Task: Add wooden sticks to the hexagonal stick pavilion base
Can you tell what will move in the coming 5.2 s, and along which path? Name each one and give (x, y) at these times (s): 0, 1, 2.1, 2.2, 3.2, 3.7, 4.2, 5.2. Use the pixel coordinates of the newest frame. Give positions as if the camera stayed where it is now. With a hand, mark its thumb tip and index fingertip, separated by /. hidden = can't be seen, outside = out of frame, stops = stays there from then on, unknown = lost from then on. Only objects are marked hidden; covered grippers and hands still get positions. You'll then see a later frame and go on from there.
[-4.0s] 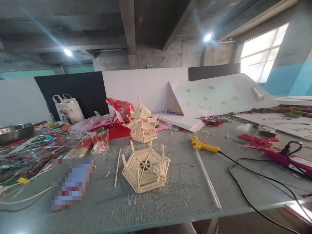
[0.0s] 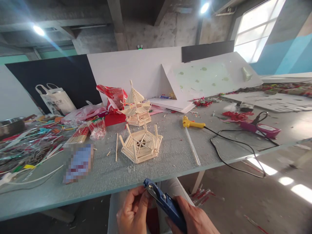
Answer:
blue-handled cutter: (165, 202) (158, 195) (156, 198) (156, 198) (155, 198) (154, 196) stops
left hand: (148, 190)/(146, 190) (136, 191)/(137, 190) (139, 192)/(139, 192) (138, 192)/(139, 192) (138, 194)/(137, 194) (136, 194)/(136, 193) (135, 193)/(137, 194) (133, 191)/(140, 200)
right hand: (171, 218)/(175, 215) (164, 214)/(161, 209) (169, 216)/(167, 209) (169, 216)/(167, 209) (171, 216)/(166, 209) (170, 214)/(169, 208) (171, 217)/(167, 211) (171, 215)/(165, 205)

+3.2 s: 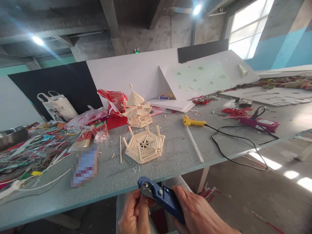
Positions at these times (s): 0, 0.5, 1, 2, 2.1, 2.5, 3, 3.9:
left hand: (145, 192)/(144, 193) (144, 192)/(144, 193) (143, 191)/(144, 193) (141, 190)/(148, 198) (141, 190)/(147, 198) (141, 191)/(146, 200) (140, 190)/(145, 197) (144, 192)/(149, 201)

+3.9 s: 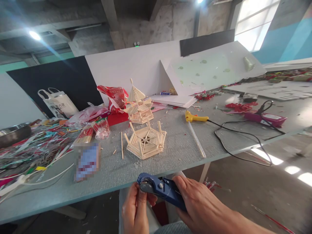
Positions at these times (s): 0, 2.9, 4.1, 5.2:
blue-handled cutter: (162, 189) (161, 123) stops
right hand: (183, 205)/(174, 195) (151, 148)/(156, 155) (146, 151)/(147, 152) (143, 153)/(144, 152)

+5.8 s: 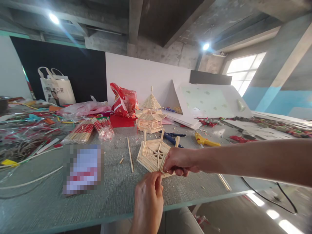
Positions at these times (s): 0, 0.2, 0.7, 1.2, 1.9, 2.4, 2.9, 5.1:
short wooden stick piece: (160, 172) (161, 172) (161, 171) (160, 171) (161, 173) (160, 172) (160, 171) (200, 206)
left hand: (157, 177)/(163, 177) (158, 178)/(164, 178) (158, 180)/(164, 177) (158, 180)/(165, 176) (158, 179)/(165, 177) (157, 179)/(164, 177) (157, 176)/(162, 176) (197, 215)/(202, 212)
right hand: (167, 172)/(171, 173) (167, 172)/(170, 173) (167, 173)/(169, 174) (167, 176)/(167, 177) (167, 178)/(165, 176) (169, 177)/(165, 176) (166, 175)/(168, 178) (212, 209)/(204, 215)

